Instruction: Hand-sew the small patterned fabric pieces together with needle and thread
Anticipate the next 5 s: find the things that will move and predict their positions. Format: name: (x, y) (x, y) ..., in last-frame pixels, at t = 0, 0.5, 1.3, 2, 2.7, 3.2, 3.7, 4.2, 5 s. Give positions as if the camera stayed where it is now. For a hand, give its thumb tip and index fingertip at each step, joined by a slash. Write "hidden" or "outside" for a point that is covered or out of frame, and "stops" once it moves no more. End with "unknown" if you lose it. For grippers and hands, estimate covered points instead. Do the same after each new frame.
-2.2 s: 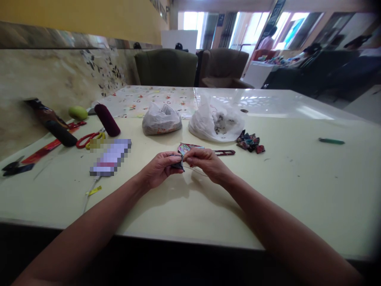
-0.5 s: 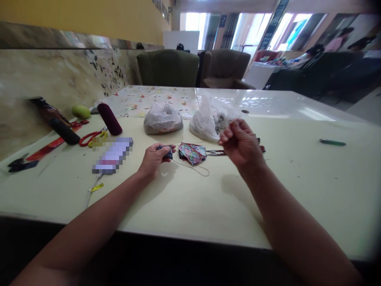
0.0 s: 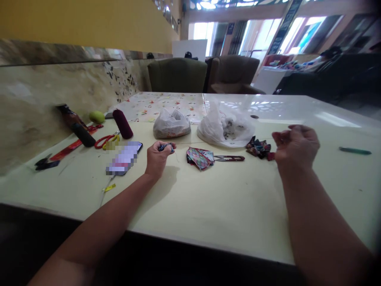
small blue patterned fabric piece: (166, 149) (165, 148) (185, 156) (185, 156) (184, 155) (182, 158) (182, 161) (184, 164) (184, 164)
sewing needle with thread: (289, 129) (293, 136) (193, 158) (191, 173) (190, 174) (198, 158) (198, 157) (194, 160) (194, 160)
left hand: (173, 145)/(170, 147) (172, 145)/(171, 146) (185, 160)/(188, 163) (185, 160)/(188, 163) (183, 158)/(186, 161) (184, 158)/(185, 159) (189, 156)/(184, 156) (191, 160)/(185, 153) (191, 160)/(184, 154)
right hand: (291, 130)/(294, 128) (295, 138)/(297, 135) (198, 161)/(194, 162) (192, 176)/(192, 183) (191, 179)/(192, 185) (199, 158)/(199, 160) (201, 156)/(201, 161) (199, 160)/(195, 164) (199, 160)/(196, 165)

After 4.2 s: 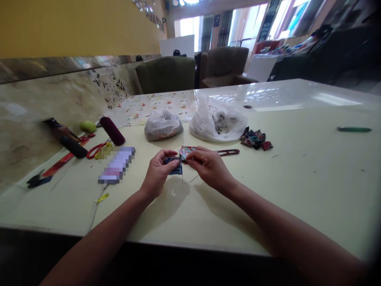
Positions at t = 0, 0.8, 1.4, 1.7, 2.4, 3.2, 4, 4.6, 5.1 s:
sewing needle with thread: (184, 160) (184, 160) (185, 160) (190, 155) (210, 137) (185, 160) stops
right hand: (189, 159)/(186, 164) (189, 159)/(187, 165) (189, 160)/(188, 166) (193, 155)/(192, 161) (208, 139)/(210, 146) (191, 159)/(189, 165) (190, 159)/(188, 166) (190, 161)/(187, 164) (188, 162)/(186, 165)

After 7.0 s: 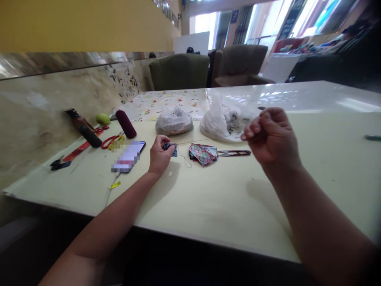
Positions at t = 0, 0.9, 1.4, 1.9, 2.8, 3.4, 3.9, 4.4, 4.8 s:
small blue patterned fabric piece: (171, 149) (169, 148) (188, 161) stops
sewing needle with thread: (260, 114) (213, 144) (195, 156) stops
left hand: (174, 146)/(169, 142) (172, 143)/(164, 140) (194, 156)/(186, 151) (194, 156)/(192, 155) stops

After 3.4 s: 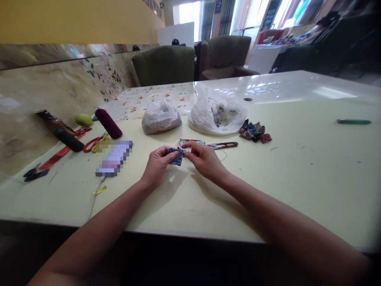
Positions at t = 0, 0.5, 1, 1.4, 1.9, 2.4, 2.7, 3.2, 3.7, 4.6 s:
small blue patterned fabric piece: (176, 157) (177, 158) (177, 158) (176, 159) (177, 161) (178, 161) (180, 162) (171, 154) (160, 149) (163, 149)
sewing needle with thread: (183, 152) (183, 152) (183, 152) (183, 152) (183, 153) (181, 154) (182, 154) (206, 130) (258, 108) hidden
left hand: (179, 152)/(178, 152) (181, 152)/(178, 154) (181, 151)/(180, 152) (180, 152)/(180, 153) (181, 154)/(182, 155) (184, 155)/(184, 157) (187, 158)/(183, 162) (174, 149)/(172, 151) (161, 144)/(158, 146) (164, 144)/(162, 145)
right hand: (186, 153)/(182, 151) (186, 153)/(184, 156) (186, 153)/(186, 156) (185, 153)/(184, 155) (185, 154)/(184, 155) (184, 154)/(184, 157) (186, 155)/(185, 158) (207, 129)/(211, 131) (259, 105)/(268, 103) unknown

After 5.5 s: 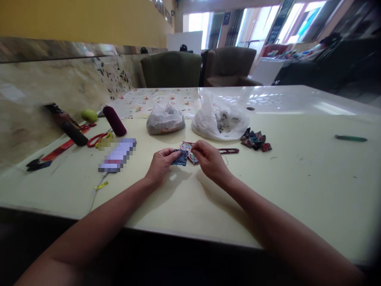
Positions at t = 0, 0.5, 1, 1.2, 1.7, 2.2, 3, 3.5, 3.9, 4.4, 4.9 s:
small blue patterned fabric piece: (180, 157) (181, 158) (181, 158) (181, 158) (182, 159) (181, 160) (181, 162) (182, 161) (183, 163) (184, 165) (178, 158)
sewing needle with thread: (191, 149) (189, 153) (187, 153) (187, 153) (188, 154) (187, 154) (187, 155) (188, 154) (183, 156) (182, 157) (213, 131)
left hand: (184, 151)/(183, 153) (184, 152)/(184, 153) (183, 153)/(182, 155) (184, 153)/(182, 154) (184, 154)/(182, 155) (184, 153)/(183, 154) (185, 155)/(185, 158) (186, 154)/(185, 156) (188, 159)/(186, 162) (192, 161)/(188, 164) (180, 152)/(177, 155)
right hand: (194, 150)/(194, 154) (193, 153)/(192, 158) (190, 156)/(186, 155) (190, 156)/(188, 159) (190, 156)/(189, 160) (190, 156)/(187, 158) (188, 158)/(187, 158) (189, 155)/(192, 158) (187, 156)/(187, 161) (189, 156)/(187, 166) (213, 130)/(216, 134)

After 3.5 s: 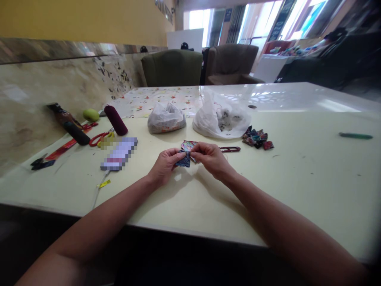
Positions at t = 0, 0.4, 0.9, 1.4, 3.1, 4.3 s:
small blue patterned fabric piece: (183, 160) (184, 162) (185, 163) (179, 156) (173, 149) (182, 157)
sewing needle with thread: (189, 153) (184, 155) (183, 155) (214, 129) (236, 123) (188, 151)
left hand: (187, 153)/(186, 155) (189, 157)/(187, 160) (193, 159)/(189, 163) (181, 151)/(178, 154) (175, 144)/(172, 144) (183, 150)/(182, 151)
right hand: (190, 154)/(193, 157) (188, 155)/(188, 159) (190, 155)/(188, 164) (214, 129)/(217, 132) (240, 124)/(237, 123) (192, 152)/(189, 153)

